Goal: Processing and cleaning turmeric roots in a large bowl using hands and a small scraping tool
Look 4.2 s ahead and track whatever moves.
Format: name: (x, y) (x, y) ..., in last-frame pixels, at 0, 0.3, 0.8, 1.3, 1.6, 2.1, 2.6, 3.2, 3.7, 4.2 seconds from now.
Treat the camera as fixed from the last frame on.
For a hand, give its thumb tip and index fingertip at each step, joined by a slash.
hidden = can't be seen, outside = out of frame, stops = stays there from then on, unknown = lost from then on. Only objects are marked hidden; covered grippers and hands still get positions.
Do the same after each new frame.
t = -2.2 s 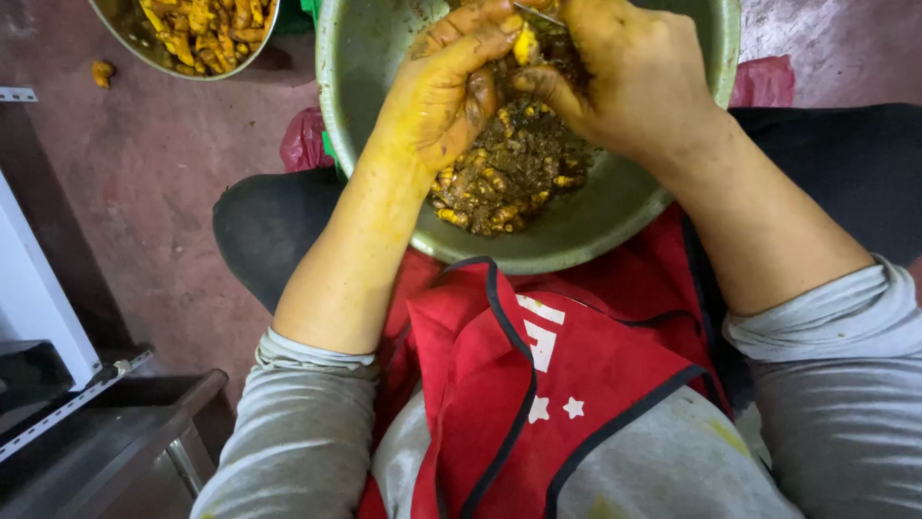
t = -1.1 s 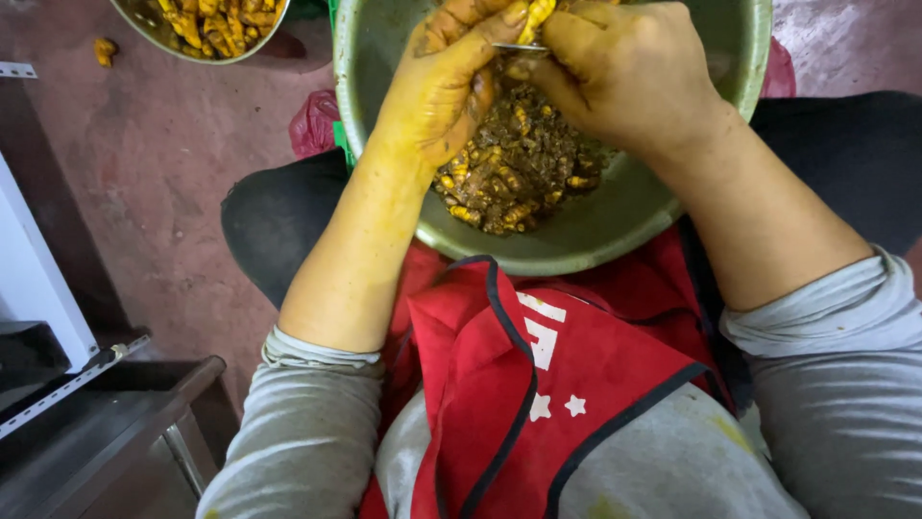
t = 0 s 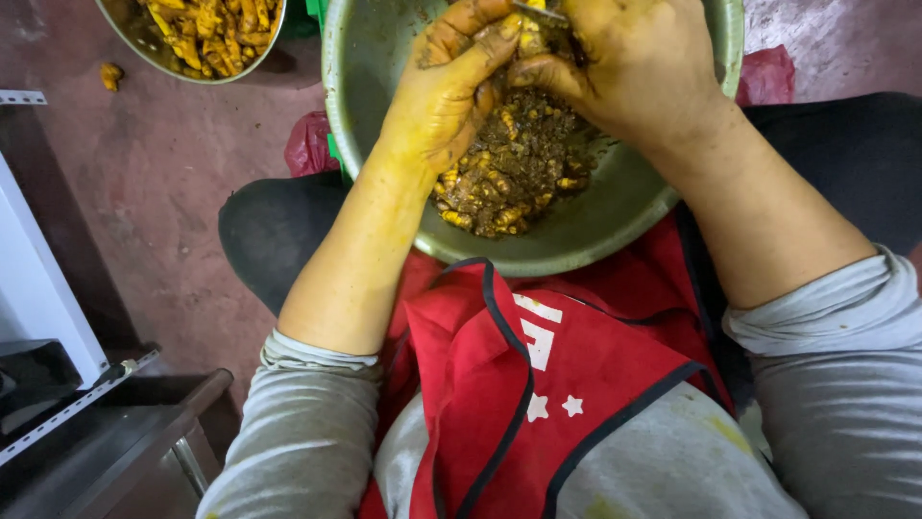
small knife: (553, 16) (561, 7) (546, 31) (541, 55) (539, 48) (532, 60) (541, 38) (539, 34) (535, 60) (541, 24)
right hand: (514, 69)/outside (514, 68)/(574, 9) (520, 77)/(561, 27) (521, 78)/(573, 50) (522, 88)/(561, 40) (518, 76)/(559, 58) (513, 70)/(549, 32) (513, 77)/(550, 25) (523, 75)/(570, 61) (513, 71)/(565, 28)

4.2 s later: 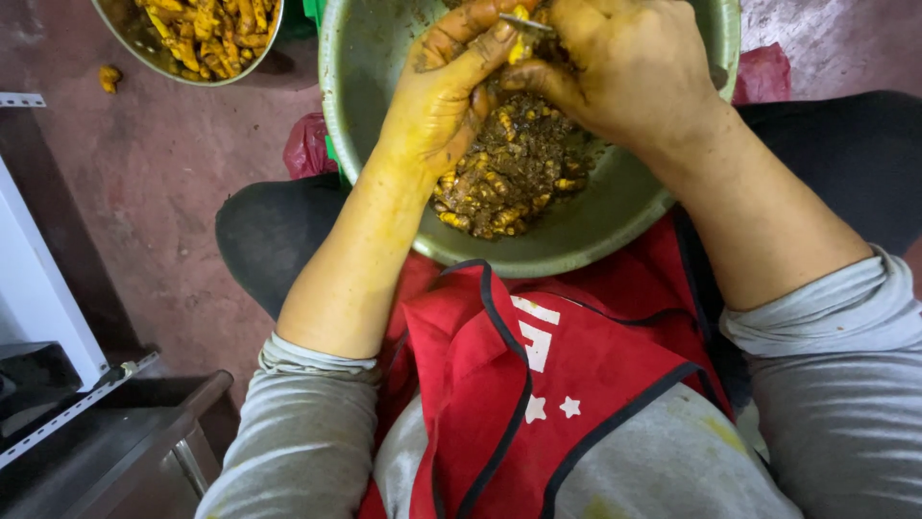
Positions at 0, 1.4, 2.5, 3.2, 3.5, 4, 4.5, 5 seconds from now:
small knife: (539, 27) (543, 11) (538, 37) (541, 17) (530, 48) (537, 22) (518, 49) (539, 13)
turmeric root piece: (520, 37) (514, 32) (522, 41) (510, 41) (511, 27) (512, 35) (503, 25) (511, 33)
left hand: (508, 34)/(506, 10) (501, 24)/(500, 11) (511, 39)/(522, 14) (497, 28)/(496, 13) (493, 19)/(497, 7) (494, 22)/(485, 12) (485, 19)/(476, 10) (496, 28)/(494, 7)
right hand: (510, 74)/(562, 31) (497, 67)/(551, 7) (512, 74)/(548, 30) (510, 76)/outside (522, 67)/(544, 37) (503, 76)/(551, 12) (495, 62)/(533, 37) (506, 69)/(549, 4)

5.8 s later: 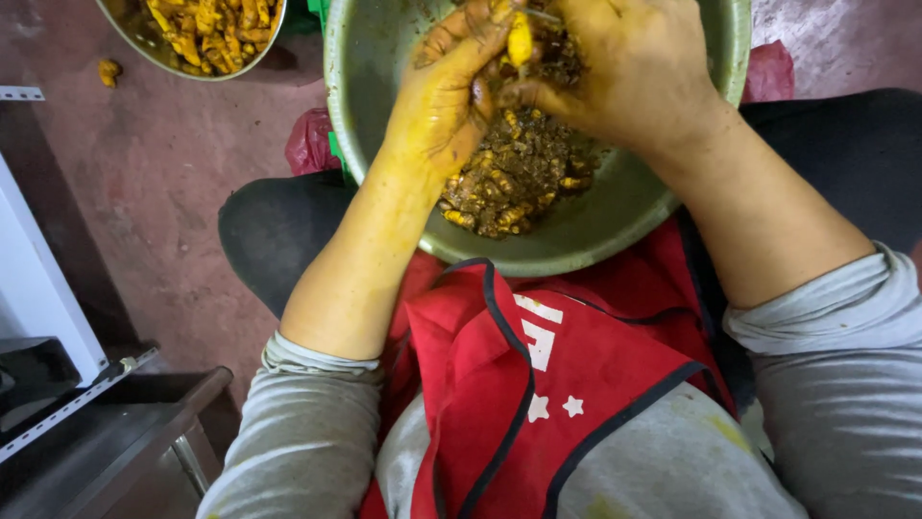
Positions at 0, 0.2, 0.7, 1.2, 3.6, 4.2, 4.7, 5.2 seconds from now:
small knife: (547, 17) (536, 37) (540, 21) (544, 41) (535, 19) (547, 9) (553, 31) (558, 48)
turmeric root piece: (519, 37) (516, 41) (518, 34) (507, 22) (521, 26) (516, 20) (513, 17) (528, 22)
left hand: (507, 28)/(508, 11) (504, 32)/(510, 6) (499, 25)/(497, 7) (491, 14)/(490, 2) (507, 34)/(508, 6) (506, 24)/(507, 12) (495, 20)/(509, 2) (524, 34)/(522, 12)
right hand: (504, 87)/(543, 1) (523, 74)/(551, 31) (516, 56)/(547, 12) (511, 65)/(550, 27) (534, 43)/(563, 45) (543, 28)/(570, 28) unknown

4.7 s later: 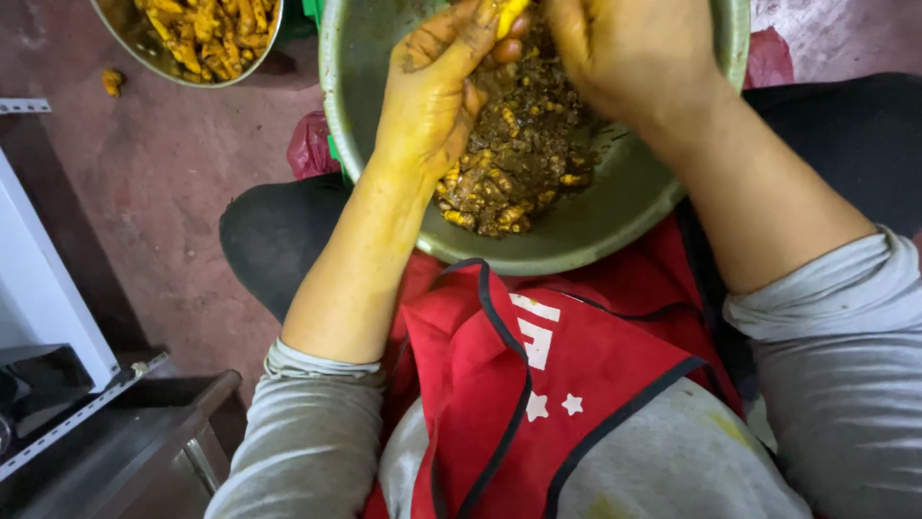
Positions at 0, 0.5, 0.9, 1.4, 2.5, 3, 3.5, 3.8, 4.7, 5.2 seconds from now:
small knife: (551, 27) (556, 44) (560, 56) (558, 48) (555, 133) (557, 141) (556, 141) (555, 130) (555, 119) (531, 111)
turmeric root piece: (510, 14) (525, 19) (439, 23) hidden hidden hidden hidden hidden hidden hidden
turmeric root piece: hidden hidden hidden hidden hidden hidden hidden hidden (474, 55) (446, 90)
left hand: (492, 18)/outside (520, 31)/(519, 9) (441, 44)/(441, 24) (459, 66)/(442, 18) (500, 190)/(465, 145) (455, 160)/(465, 152) (457, 156)/(457, 142) (481, 199)/(486, 166) (456, 48)/(480, 52) (446, 57)/(474, 32)

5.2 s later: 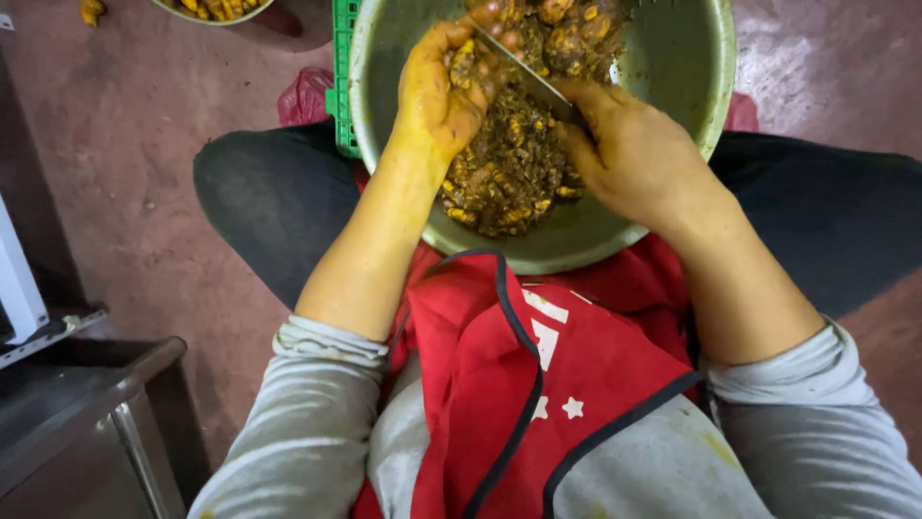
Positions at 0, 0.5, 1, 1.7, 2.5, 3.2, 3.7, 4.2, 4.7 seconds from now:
small knife: (547, 89) (527, 90) (566, 72) (537, 83) (513, 99) (518, 98) (513, 99) (529, 83) (571, 50)
turmeric root piece: (462, 63) (467, 55) (483, 57) (483, 33) (480, 33) (482, 29) (475, 32) (488, 23) (510, 23)
left hand: (468, 30)/(497, 11) outside/(496, 16) (502, 38)/outside outside/(504, 1) outside outside outside/(469, 22) outside/(493, 12) outside
right hand: (561, 130)/(553, 82) (540, 134)/(541, 76) (573, 113)/(572, 65) (544, 130)/(547, 75) (519, 148)/(525, 108) (526, 142)/(525, 97) (526, 149)/(528, 102) (539, 128)/(536, 109) (574, 89)/(574, 67)

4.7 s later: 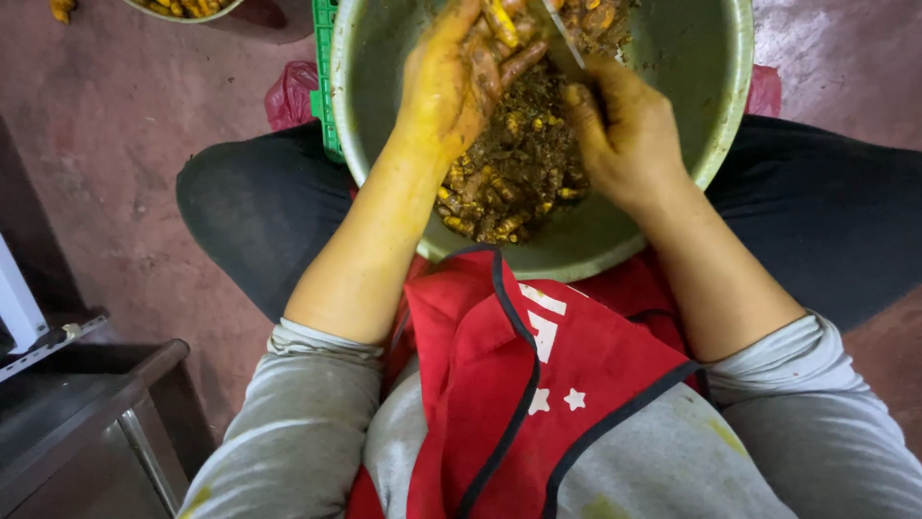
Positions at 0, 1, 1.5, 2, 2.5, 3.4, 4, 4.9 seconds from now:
small knife: (569, 50) (587, 62) (587, 66) (576, 92) (577, 87) (574, 75) (575, 62) (572, 80)
turmeric root piece: (501, 23) (563, 85) (565, 94) (548, 83) stops
left hand: outside (551, 58)/(555, 51) (557, 67)/(561, 68) (549, 76)/(565, 48) (548, 69)/(561, 43) (545, 56)/(551, 42) (547, 56)/(544, 57) (549, 57)/(550, 55)
right hand: (572, 94)/(573, 69) (550, 110)/(597, 95) (537, 119)/(596, 98) (540, 123)/(594, 111) (535, 125)/(589, 99) (569, 111)/(575, 84) (536, 114)/(583, 78) (532, 125)/(590, 105)

